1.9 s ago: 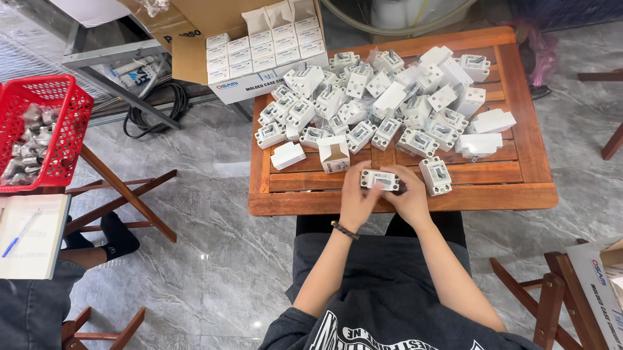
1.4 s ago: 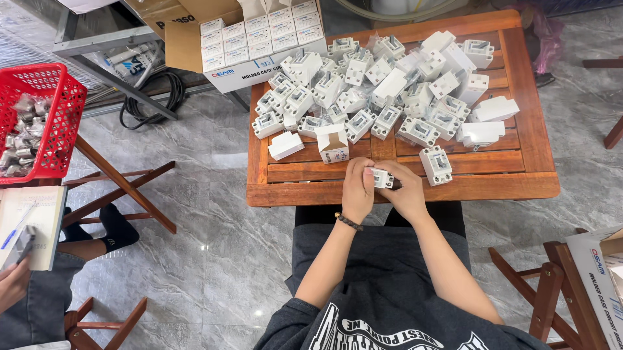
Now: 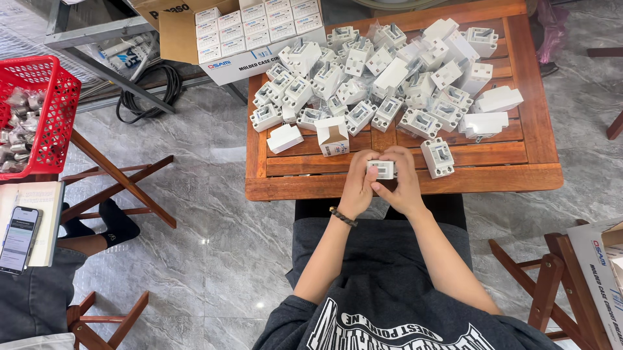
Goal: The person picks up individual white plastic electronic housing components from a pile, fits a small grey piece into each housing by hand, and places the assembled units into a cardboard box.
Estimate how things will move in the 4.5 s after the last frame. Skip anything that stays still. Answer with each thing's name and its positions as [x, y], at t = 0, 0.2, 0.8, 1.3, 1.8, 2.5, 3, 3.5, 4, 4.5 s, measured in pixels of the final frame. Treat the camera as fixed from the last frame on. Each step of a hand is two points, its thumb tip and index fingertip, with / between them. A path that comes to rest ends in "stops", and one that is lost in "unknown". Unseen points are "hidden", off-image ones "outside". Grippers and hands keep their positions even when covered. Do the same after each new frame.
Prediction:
white plastic circuit breaker: [381, 170] [385, 168] [388, 159] [382, 156] [380, 153] [381, 152] [383, 150] [379, 137] [380, 133] [385, 142]
left hand: [371, 167]/[379, 155] [361, 172]/[379, 144] [377, 170]/[373, 147] [375, 169]/[361, 146] [370, 165]/[358, 142] [364, 163]/[359, 143] [366, 164]/[362, 146] [366, 146]/[360, 136] [366, 145]/[353, 122] [368, 144]/[364, 133]
right hand: [369, 184]/[381, 156] [366, 175]/[386, 157] [396, 168]/[407, 140] [395, 162]/[400, 140] [389, 167]/[402, 140] [396, 162]/[401, 140] [395, 163]/[403, 137] [394, 146]/[400, 123] [392, 141]/[401, 119] [404, 139]/[404, 131]

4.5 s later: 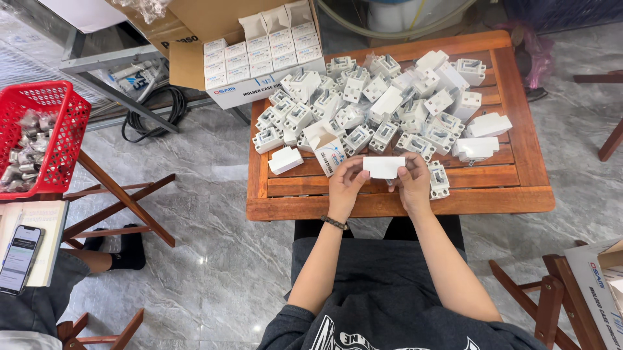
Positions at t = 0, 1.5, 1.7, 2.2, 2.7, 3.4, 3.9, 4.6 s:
white plastic circuit breaker: [384, 167] [376, 165] [367, 168] [354, 164] [359, 172] [377, 183] [382, 169] [356, 158]
small white cardboard box: [327, 150] [327, 150] [327, 150] [325, 155] [332, 157] [376, 163] [381, 180] [367, 181]
left hand: [367, 169]/[363, 158] [358, 169]/[363, 160] [346, 166]/[360, 156] [332, 164]/[351, 156] [338, 164]/[355, 164] [366, 191]/[368, 166] [383, 179]/[376, 154] [356, 169]/[348, 140]
right hand: [402, 165]/[401, 156] [413, 157]/[391, 166] [378, 148]/[372, 149] [344, 137]/[326, 134] [343, 150]/[349, 137] [386, 169]/[385, 151] [379, 170]/[377, 156] [376, 170]/[375, 151]

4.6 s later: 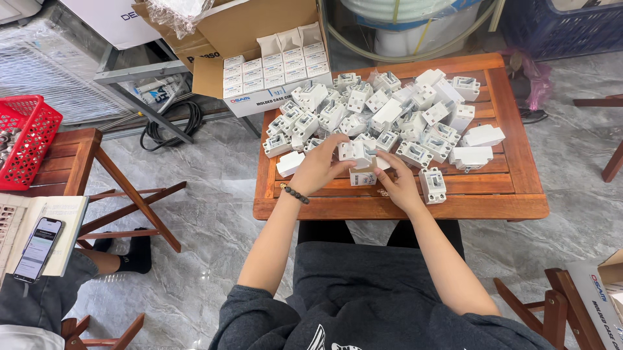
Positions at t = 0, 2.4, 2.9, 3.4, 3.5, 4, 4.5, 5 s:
small white cardboard box: [364, 174] [352, 157] stops
small clear bag of grey screws: hidden hidden [332, 151] [378, 177] [376, 177] [374, 170] [386, 172] [381, 177]
left hand: [355, 164]/[348, 138] [329, 141]/[327, 141] [320, 148]/[323, 148] [370, 176]/[364, 179] [367, 175]/[361, 178] [369, 174]/[367, 165] [381, 176]/[377, 167] [381, 176]/[379, 172]

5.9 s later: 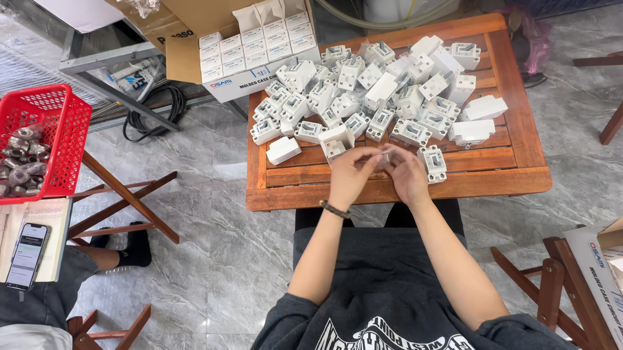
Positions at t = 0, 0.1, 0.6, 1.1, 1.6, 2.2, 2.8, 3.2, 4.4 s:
left hand: [380, 156]/[381, 150] [377, 153]/[376, 147] [370, 150]/[369, 138] [380, 154]/[382, 141] [364, 149]/[373, 147] [375, 170]/[375, 157] [377, 165]/[379, 158] [372, 160]/[378, 151] [379, 164]/[383, 159]
right hand: [409, 151]/[387, 143] [399, 156]/[385, 146] [383, 162]/[381, 154] [410, 153]/[384, 147] [380, 170]/[382, 156] [381, 167]/[386, 158] [397, 158]/[382, 151] [389, 164]/[380, 155] [381, 163]/[382, 161]

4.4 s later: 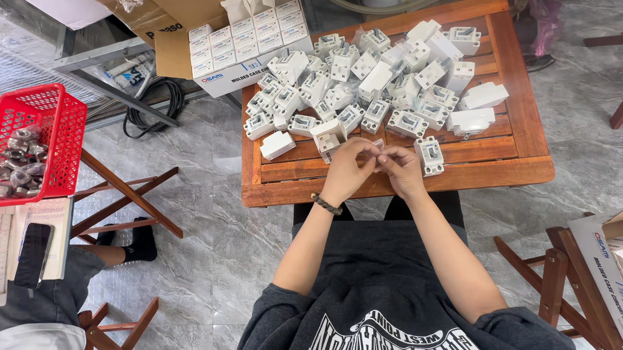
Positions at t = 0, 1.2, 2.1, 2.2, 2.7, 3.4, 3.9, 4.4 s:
small white cardboard box: [328, 141] [328, 141] [328, 141] [328, 141] [328, 141] [328, 141] [328, 141] [341, 144]
small clear bag of grey screws: [378, 149] [379, 169] [374, 150] [375, 150] [378, 155] [375, 154] [374, 159] hidden
left hand: [374, 157]/[378, 152] [385, 159]/[393, 149] [369, 138]/[372, 130] [370, 137]/[372, 131] [365, 160]/[377, 152] [367, 154]/[371, 145] [363, 159]/[370, 153] [336, 136]/[339, 131]

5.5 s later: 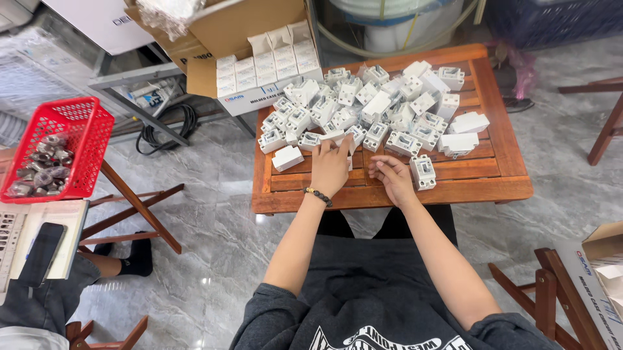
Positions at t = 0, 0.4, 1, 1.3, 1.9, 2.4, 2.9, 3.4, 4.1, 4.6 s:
small white cardboard box: [340, 147] [340, 152] [356, 164] [363, 167] [356, 166] [356, 165] [357, 163] [356, 158] stops
left hand: [346, 162]/[350, 135] [347, 163]/[348, 137] [361, 171]/[362, 145] [370, 173]/[374, 152] [336, 157]/[343, 149] [347, 158]/[348, 149] [345, 159]/[358, 153] [352, 158]/[359, 150] [352, 160]/[360, 152] [355, 161]/[363, 154]
right hand: [378, 162]/[372, 157] [376, 163]/[370, 159] [370, 166]/[370, 150] [371, 165]/[373, 148] [376, 155]/[368, 149] [366, 158]/[369, 149] stops

